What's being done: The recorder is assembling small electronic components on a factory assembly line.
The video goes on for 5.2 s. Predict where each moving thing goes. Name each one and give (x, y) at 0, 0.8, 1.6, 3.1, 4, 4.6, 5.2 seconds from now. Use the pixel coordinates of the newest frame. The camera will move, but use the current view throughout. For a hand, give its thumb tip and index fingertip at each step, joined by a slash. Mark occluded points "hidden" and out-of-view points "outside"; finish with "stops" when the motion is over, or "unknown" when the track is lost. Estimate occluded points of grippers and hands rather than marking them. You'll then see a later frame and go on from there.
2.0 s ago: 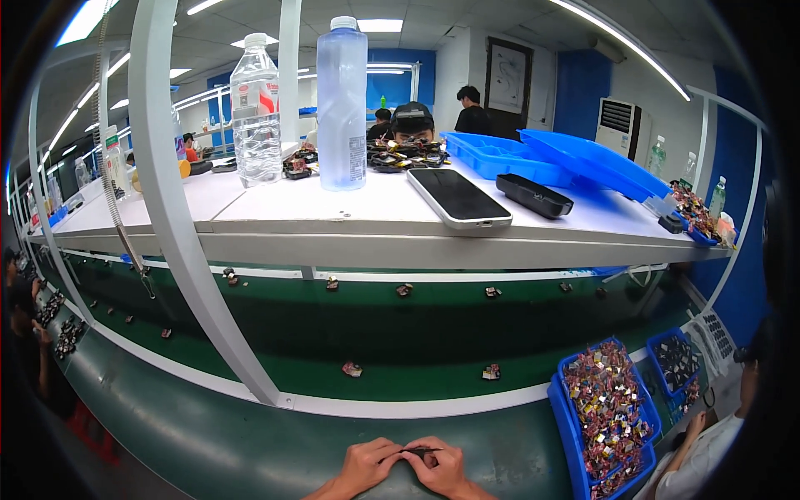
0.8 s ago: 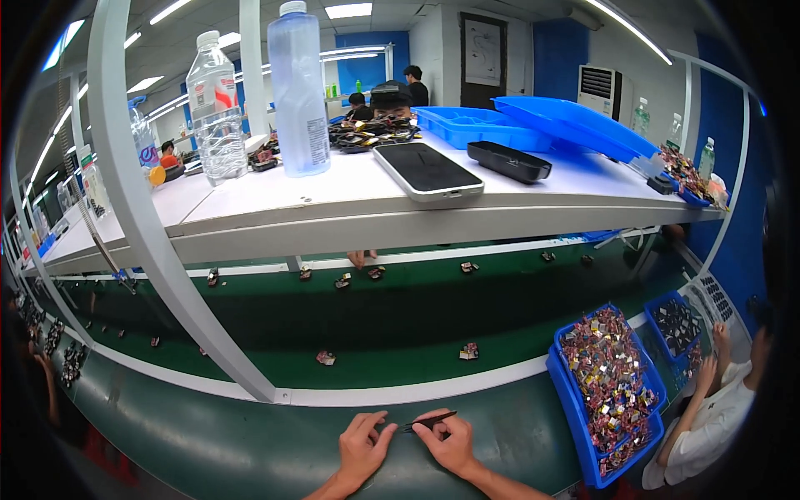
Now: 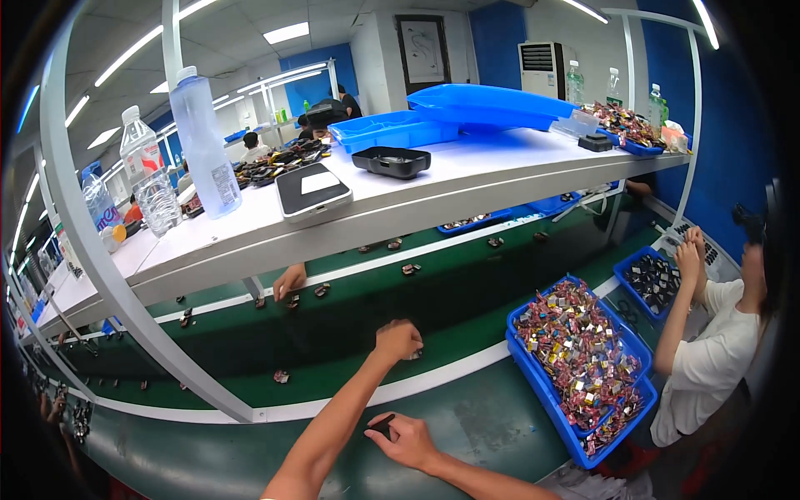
black tweezers: (381, 421) (383, 425) (394, 436) (403, 415) stops
small black electronic module with battery: (414, 352) (372, 376) (323, 423) (319, 425) (323, 427) stops
left hand: (417, 348)/(417, 342) (371, 363)/(369, 365) (359, 425)/(362, 421) (357, 429)/(361, 427) (362, 431)/(363, 428) stops
right hand: (369, 431)/(377, 426) (372, 433)/(377, 426) (375, 440)/(378, 445) (405, 403)/(396, 417) (391, 432)/(396, 427) stops

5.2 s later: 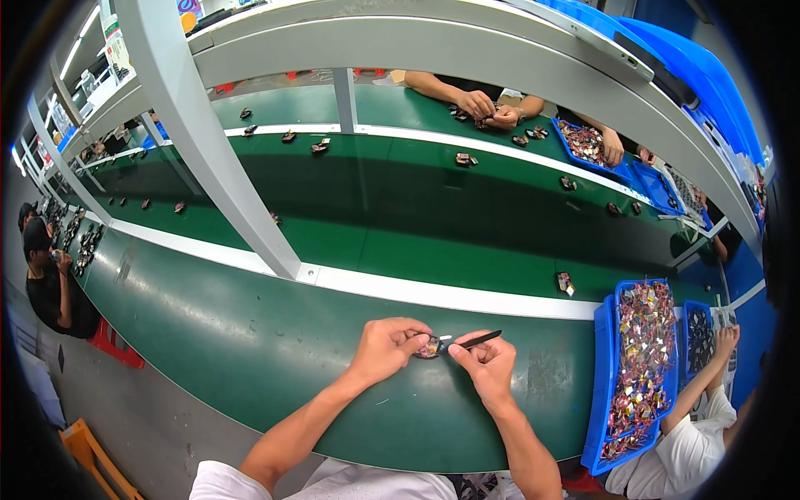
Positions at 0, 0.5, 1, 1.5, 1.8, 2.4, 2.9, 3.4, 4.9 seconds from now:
black tweezers: (475, 340) (483, 337) (485, 348) (479, 355) (479, 356) (478, 353) (470, 359) (458, 370) (454, 350)
small black electronic module with battery: (430, 346) (439, 339) (441, 339) (442, 339) (441, 339) (441, 339) (441, 340) (438, 344) (412, 218)
left hand: (424, 339)/(427, 335) (429, 342)/(439, 327) (430, 334)/(441, 328) (429, 332)/(441, 323) (428, 333)/(441, 324) (427, 337)/(438, 324) (427, 336)/(437, 325) (432, 346)/(436, 330) (412, 220)/(410, 212)
right hand: (452, 348)/(457, 343) (466, 342)/(470, 337) (461, 350)/(469, 345) (457, 351)/(463, 347) (456, 351)/(462, 348) (456, 351)/(463, 345) (449, 356)/(457, 352) (440, 362)/(443, 365) (445, 346)/(451, 345)

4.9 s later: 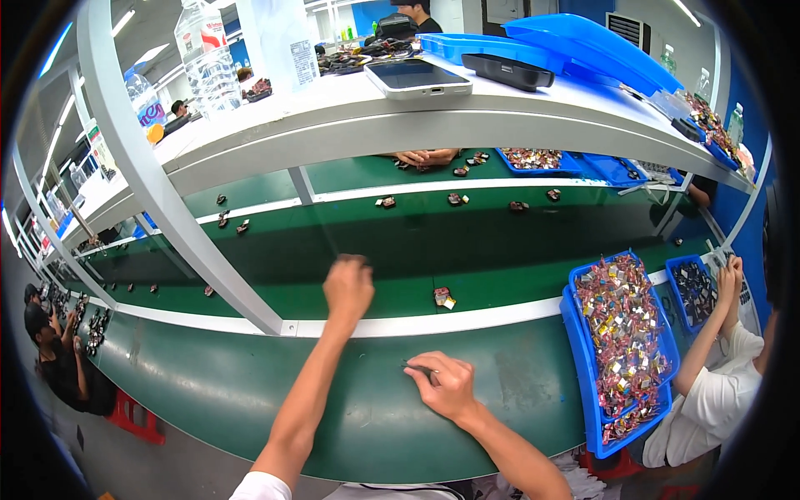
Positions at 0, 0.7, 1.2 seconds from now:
black tweezers: (420, 369) (414, 372) (432, 358)
small black electronic module with battery: (366, 266) (323, 288) (323, 288)
small black electronic module with battery: (444, 297) (427, 304) (381, 351)
left hand: (366, 268)/(363, 261) (421, 295)/(420, 290) (377, 350)/(379, 345)

